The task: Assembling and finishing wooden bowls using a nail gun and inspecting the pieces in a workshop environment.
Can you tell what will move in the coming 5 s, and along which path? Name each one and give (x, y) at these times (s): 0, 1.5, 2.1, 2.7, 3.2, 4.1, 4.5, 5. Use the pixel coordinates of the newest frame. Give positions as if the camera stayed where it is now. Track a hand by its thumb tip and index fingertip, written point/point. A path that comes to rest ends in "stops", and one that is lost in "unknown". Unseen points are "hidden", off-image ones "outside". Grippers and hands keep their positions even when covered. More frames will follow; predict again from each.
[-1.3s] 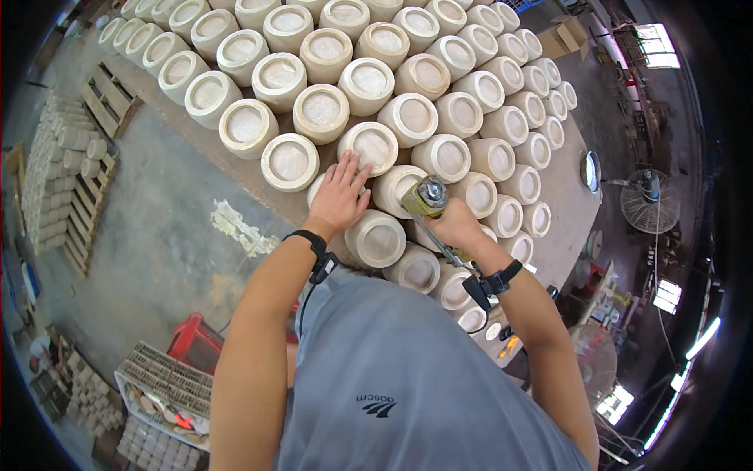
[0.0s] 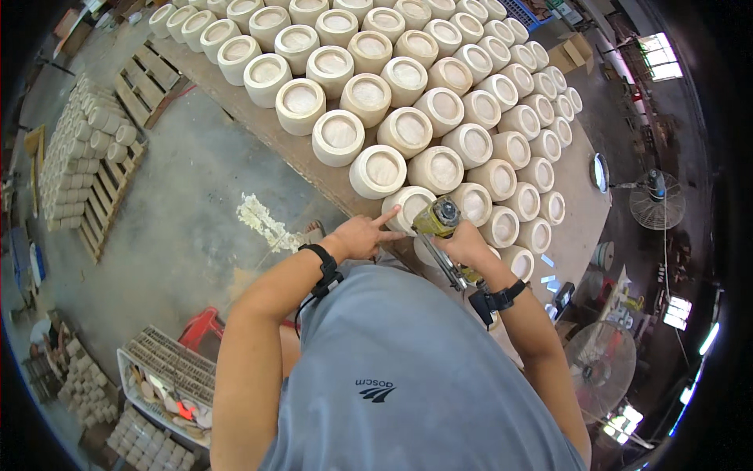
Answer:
yellow pneumatic nail gun: (444, 231) (419, 172) (409, 184) (441, 135) (427, 149) (473, 167) (495, 169) (509, 153)
left hand: (375, 251)/(403, 238) (358, 210)/(382, 187) (355, 220)/(385, 196) unknown
right hand: (432, 241)/(436, 227) (408, 177)/(423, 182) (397, 193)/(406, 195) (431, 140)/(442, 151) (416, 152)/(429, 165) (461, 160)/(461, 176) (486, 166)/(487, 180) (500, 148)/(500, 162)

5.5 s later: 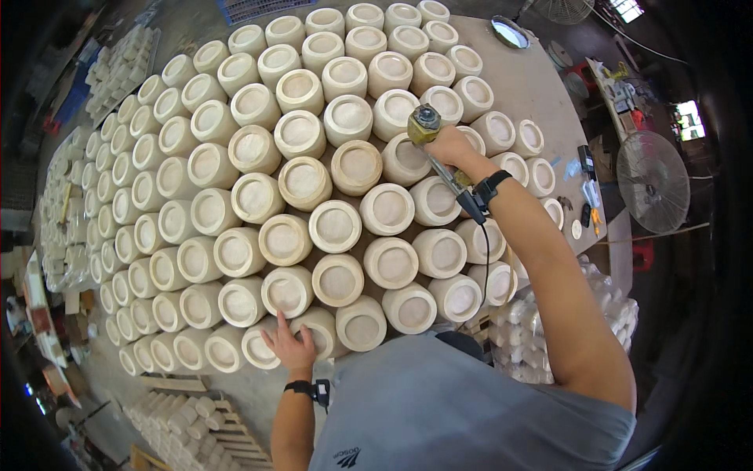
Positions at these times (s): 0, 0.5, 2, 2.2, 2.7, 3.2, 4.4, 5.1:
yellow pneumatic nail gun: (431, 137) (426, 159) (388, 139) (387, 141) (376, 157) (413, 179) (414, 208) (367, 192)
right hand: (426, 147)/(439, 151) (422, 170)/(435, 175) (391, 159)/(399, 162) (390, 159)/(399, 163) (382, 178)/(392, 181) (417, 201)/(423, 202) (419, 226)/(423, 228) (374, 212)/(379, 211)

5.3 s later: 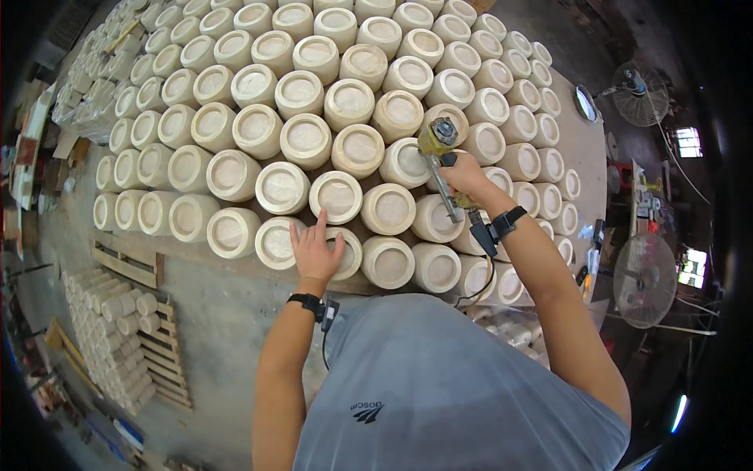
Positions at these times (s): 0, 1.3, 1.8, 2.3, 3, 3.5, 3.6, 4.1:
yellow pneumatic nail gun: (442, 153) (444, 108) (436, 105) (426, 111) (401, 134) (387, 153) (388, 152) (459, 161)
right hand: (442, 171)/(445, 175) (441, 124)/(447, 130) (434, 122)/(440, 132) (427, 132)/(436, 140) (403, 152)/(407, 156) (392, 172)/(397, 177) (392, 173)/(398, 178) (457, 183)/(457, 182)

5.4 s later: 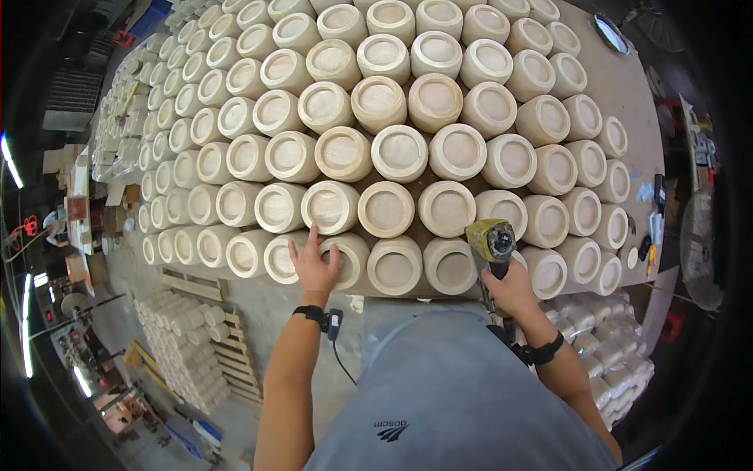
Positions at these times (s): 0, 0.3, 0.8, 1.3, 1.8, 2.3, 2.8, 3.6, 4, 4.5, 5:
yellow pneumatic nail gun: (493, 254) (491, 249) (482, 259) (435, 249) (461, 204) hidden hidden (432, 234) (423, 264) (424, 261) (445, 230)
left hand: (333, 248)/(314, 224) (336, 243)/(317, 220) (334, 316)/(326, 301) (339, 334)/(339, 331) (360, 320)/(364, 322) (371, 322)/(372, 323) (367, 331)/(373, 332) (369, 353)/(373, 353) (354, 359)/(359, 358) (309, 295)/(299, 276) (341, 297)/(342, 269)
right hand: (484, 273)/(490, 260) (483, 266)/(490, 254) (478, 280)/(485, 266) (434, 273)/(442, 257) (459, 226)/(463, 215) (470, 200)/(484, 196) (428, 184)/(441, 181) (435, 251)/(442, 251) (433, 282)/(440, 283) (432, 280)/(437, 279) (439, 249)/(449, 255)

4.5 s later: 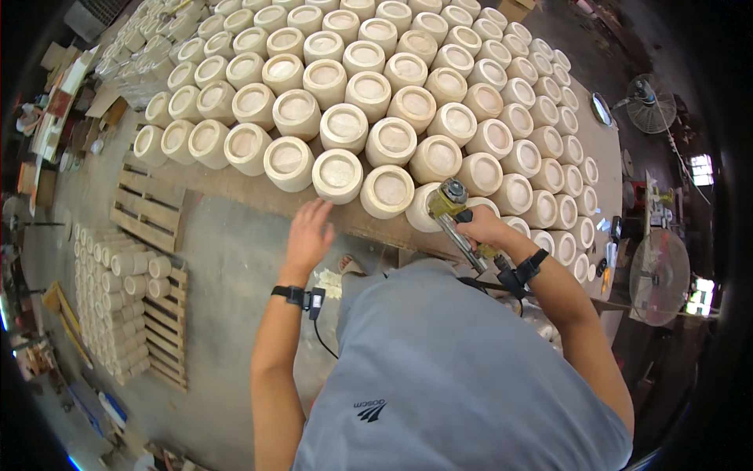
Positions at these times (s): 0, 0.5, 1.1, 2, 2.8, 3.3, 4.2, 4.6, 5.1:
yellow pneumatic nail gun: (454, 212) (482, 184) (460, 184) (420, 206) (370, 173) (373, 172) (360, 189) (380, 175) (425, 143)
left hand: (329, 227)/(327, 203) (361, 239)/(374, 206) (323, 233)/(329, 200) (281, 187)/(280, 154) (278, 189)/(277, 155) (280, 190)/(279, 155) (281, 192)/(285, 156) (270, 190)/(273, 154) (262, 177)/(248, 138)
right hand: (458, 229)/(460, 232) (476, 198)/(480, 206) (457, 199)/(459, 201) (413, 220)/(416, 230) (371, 191)/(381, 192) (368, 189)/(377, 193) (362, 207)/(370, 207) (378, 191)/(383, 193) (424, 159)/(429, 169)

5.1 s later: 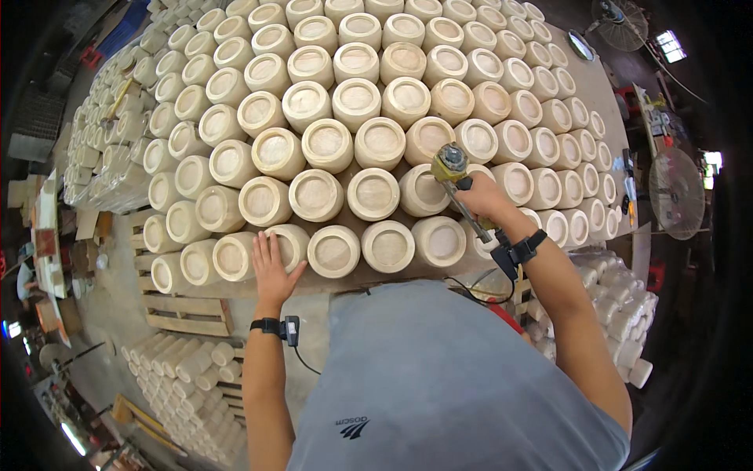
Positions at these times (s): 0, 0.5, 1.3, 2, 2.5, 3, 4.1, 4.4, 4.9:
yellow pneumatic nail gun: (455, 178) (455, 191) (464, 205) (407, 190) (404, 182) (396, 203) (445, 98) (444, 94) (429, 102)
left hand: (304, 264)/(271, 233) (304, 267)/(271, 237) (405, 236)/(405, 198) (296, 244)/(271, 220) (302, 239)/(275, 217) (302, 239)/(277, 217) (294, 256)/(270, 231) stops
right hand: (460, 197)/(466, 202) (458, 207)/(464, 210) (466, 223)/(467, 221) (417, 208)/(420, 204) (410, 202)/(420, 203) (401, 220)/(411, 221) (441, 112)/(449, 120) (439, 107)/(451, 116) (429, 116)/(439, 123)

